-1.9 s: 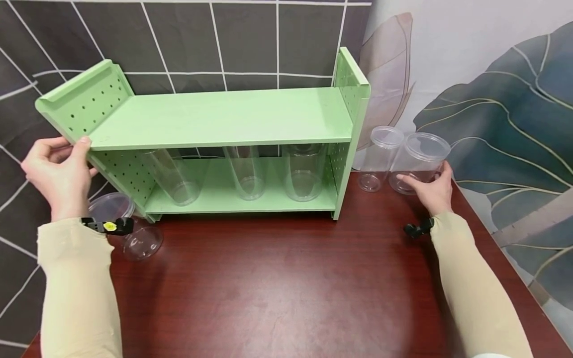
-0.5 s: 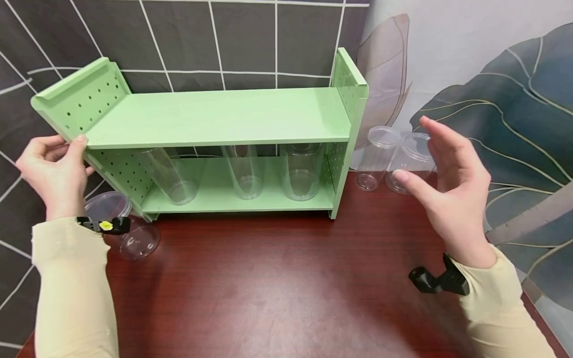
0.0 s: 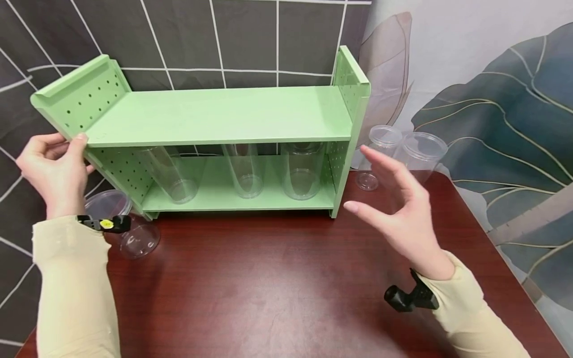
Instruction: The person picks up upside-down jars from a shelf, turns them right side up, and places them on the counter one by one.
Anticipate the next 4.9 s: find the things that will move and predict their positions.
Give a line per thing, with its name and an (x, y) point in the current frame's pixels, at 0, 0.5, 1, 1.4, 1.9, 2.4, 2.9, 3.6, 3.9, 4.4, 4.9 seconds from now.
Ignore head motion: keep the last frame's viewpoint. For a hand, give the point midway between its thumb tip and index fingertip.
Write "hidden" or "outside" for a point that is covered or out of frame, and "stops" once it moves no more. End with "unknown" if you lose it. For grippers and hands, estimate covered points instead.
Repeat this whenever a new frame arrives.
wide clear plastic jar: (304, 170) (304, 170) (304, 170) (303, 167) (303, 168) (290, 185) (291, 205) (294, 207) (295, 209) (288, 217) (282, 213)
left hand: (78, 134) (78, 134) (79, 135) (78, 134) (79, 134) (78, 134) (65, 134) (195, 184) (265, 223) (289, 242) (263, 234)
right hand: (362, 178) (323, 193) (312, 167) (311, 149) (310, 146) (299, 169) (298, 188) (304, 192) (306, 195) (305, 207) (335, 185)

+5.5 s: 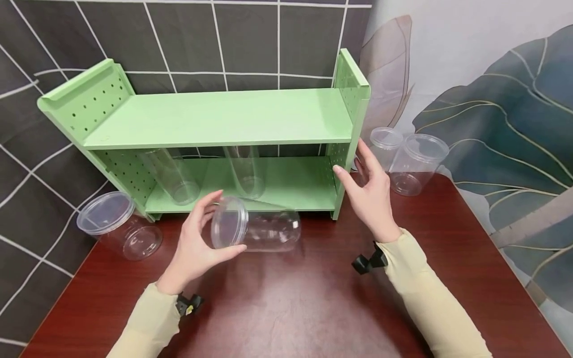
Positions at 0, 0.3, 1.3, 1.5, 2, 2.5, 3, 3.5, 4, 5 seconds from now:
wide clear plastic jar: (256, 226) (220, 232) (169, 230) stops
slim clear plastic jar: (246, 171) (246, 171) (246, 171) (246, 171) (246, 171) (246, 171) (246, 171) (245, 171) (242, 176) (259, 190)
left hand: (234, 220) (215, 215) (160, 213) (158, 212) (182, 198) (231, 192) (241, 178) (247, 176) (245, 184) (262, 204)

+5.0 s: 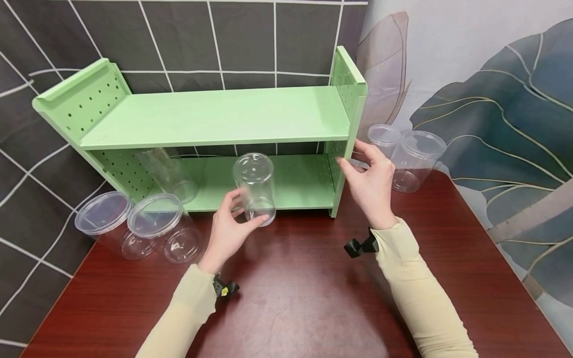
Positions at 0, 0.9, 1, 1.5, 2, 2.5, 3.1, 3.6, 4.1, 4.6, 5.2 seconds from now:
slim clear plastic jar: (256, 189) (300, 229) (303, 231) (305, 246) (305, 238) (314, 234) (328, 219) (358, 204) (398, 179) (436, 154) (394, 178)
left hand: (259, 203) (284, 231) (287, 235) (305, 253) (275, 230) (180, 178) (70, 148) (94, 143) (90, 148) stops
right hand: (347, 148) (320, 208) (316, 223) (314, 249) (316, 248) (324, 244) (342, 233) (366, 217) (403, 193) (432, 167) (399, 183)

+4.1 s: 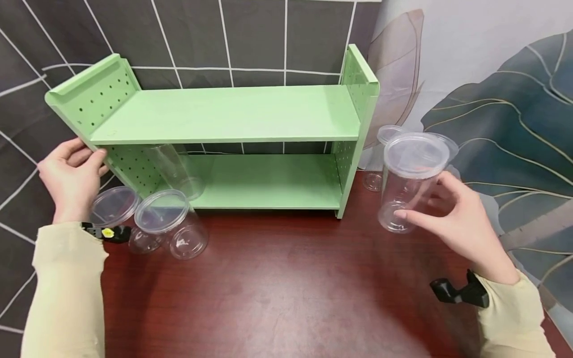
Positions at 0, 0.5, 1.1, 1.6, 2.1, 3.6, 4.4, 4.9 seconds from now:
slim clear plastic jar: (408, 182) (449, 157) (404, 181) (398, 182) stops
right hand: (413, 197) (444, 170) (408, 186) (420, 173) (429, 148) (210, 191) (169, 152) (176, 155)

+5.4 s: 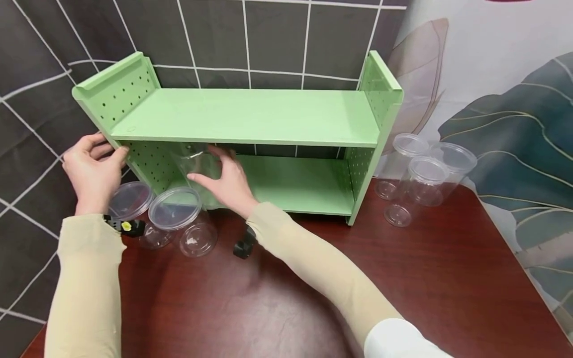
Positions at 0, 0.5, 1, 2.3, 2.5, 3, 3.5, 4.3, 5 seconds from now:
slim clear plastic jar: (201, 175) (250, 200) (310, 221) (344, 225) (344, 228) (339, 235) (336, 234) (305, 230) (257, 222)
left hand: (122, 140) (121, 141) (120, 140) (304, 231) (319, 243) (328, 253) (319, 255) (284, 234) (257, 218)
right hand: (201, 159) (254, 197) (320, 220) (358, 227) (358, 231) (355, 237) (358, 234) (383, 154) (374, 153)

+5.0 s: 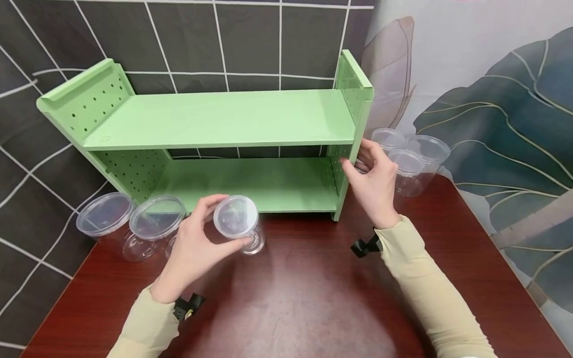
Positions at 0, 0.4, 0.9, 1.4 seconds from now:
slim clear plastic jar: (241, 225) (220, 226) (220, 223) (215, 221)
left hand: (241, 220) (223, 213) (215, 211) (208, 204)

